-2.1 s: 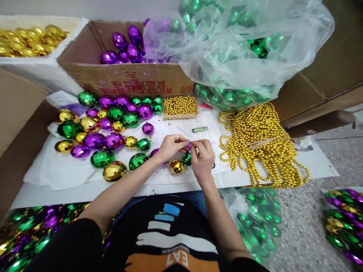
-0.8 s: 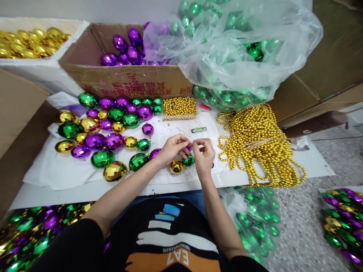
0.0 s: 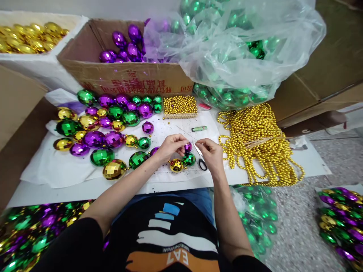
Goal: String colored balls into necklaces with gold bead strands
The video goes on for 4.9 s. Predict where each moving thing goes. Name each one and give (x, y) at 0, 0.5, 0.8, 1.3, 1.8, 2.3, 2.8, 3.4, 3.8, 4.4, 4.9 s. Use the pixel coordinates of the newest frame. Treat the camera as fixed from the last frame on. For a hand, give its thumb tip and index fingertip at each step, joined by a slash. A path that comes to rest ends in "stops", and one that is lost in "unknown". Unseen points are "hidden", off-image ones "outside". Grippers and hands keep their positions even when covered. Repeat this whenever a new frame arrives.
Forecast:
string of large purple, green and gold balls: (154, 153) (155, 152) (155, 152) (155, 152) (154, 153) (154, 152) (154, 152) (161, 159) (155, 152) stops
right hand: (196, 143)/(196, 145) (200, 141)/(197, 144) (197, 141)/(195, 144) (197, 140)/(194, 143) (195, 141)/(194, 145) (198, 140)/(197, 146) (200, 140)/(200, 146) (186, 149)/(184, 153) (191, 141)/(190, 141) (189, 137)/(188, 141) (205, 160)/(204, 157)

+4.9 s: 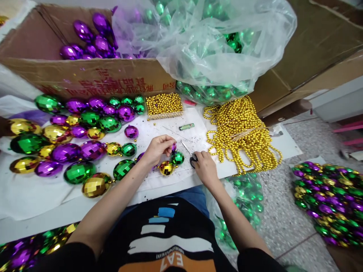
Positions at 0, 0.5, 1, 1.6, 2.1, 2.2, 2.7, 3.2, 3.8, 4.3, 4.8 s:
string of large purple, green and gold balls: (142, 158) (151, 165) (153, 165) (154, 167) (153, 166) (152, 169) (139, 162) (141, 158) (142, 161) (143, 164) (144, 161)
black-handled scissors: (191, 156) (217, 170) (196, 163) (193, 158) (201, 155) (206, 162) (204, 164) (206, 167) stops
green lighter: (187, 126) (187, 126) (187, 126) (187, 126) (187, 126) (187, 126) (187, 126) (187, 126) (188, 139) (192, 149) (203, 155)
left hand: (178, 141)/(175, 143) (179, 137)/(176, 139) (178, 135)/(176, 135) (186, 144)/(183, 147) (183, 142)/(179, 144) (180, 139)/(176, 142) (171, 135)/(170, 139) (173, 138)/(171, 141) (178, 142)/(176, 144) (183, 150)/(181, 151) (185, 148)/(182, 149)
right hand: (196, 159)/(194, 155) (215, 174)/(213, 164) (197, 173)/(192, 163) (192, 167)/(190, 157) (199, 164)/(197, 156) (204, 167)/(203, 159) (208, 169)/(205, 163) (202, 134)/(201, 137) (178, 142)/(179, 141) (180, 148)/(185, 149) (194, 154)/(195, 148)

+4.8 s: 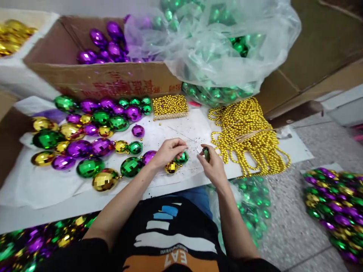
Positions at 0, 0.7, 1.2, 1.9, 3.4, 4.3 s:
string of large purple, green and gold balls: (150, 158) (159, 160) (152, 161) (152, 160) (150, 160) (163, 165)
green lighter: (206, 154) (193, 161) (195, 162) (195, 161) (215, 147) (205, 148)
left hand: (189, 147)/(186, 148) (191, 152)/(187, 151) (188, 151)/(185, 152) (189, 155)/(186, 156) (185, 146)/(181, 148) (183, 139)/(179, 140)
right hand: (198, 154)/(199, 147) (197, 154)/(188, 163) (200, 152)/(189, 162) (197, 152)/(195, 161) (203, 143)/(204, 146) (199, 147)/(199, 143)

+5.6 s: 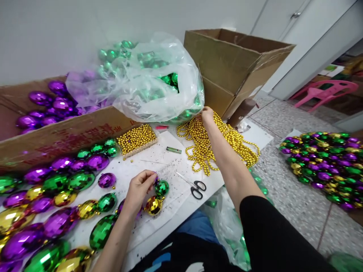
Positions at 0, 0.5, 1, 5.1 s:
string of large purple, green and gold balls: (124, 208) (135, 211) (132, 209) (132, 209)
left hand: (157, 175)/(156, 177) (155, 175)/(153, 178) (191, 132)/(189, 119) (108, 188)/(114, 177)
right hand: (199, 108)/(198, 106) (222, 94)/(221, 96) (206, 56)/(210, 61) unknown

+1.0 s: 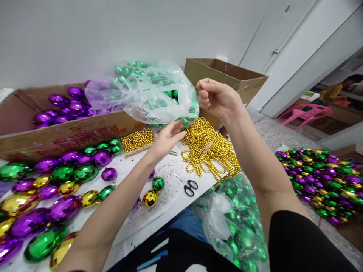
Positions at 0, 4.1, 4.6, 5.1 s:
gold bead strand: (192, 157) hidden hidden (188, 173)
left hand: (185, 133)/(185, 124) (117, 174)/(121, 166) unknown

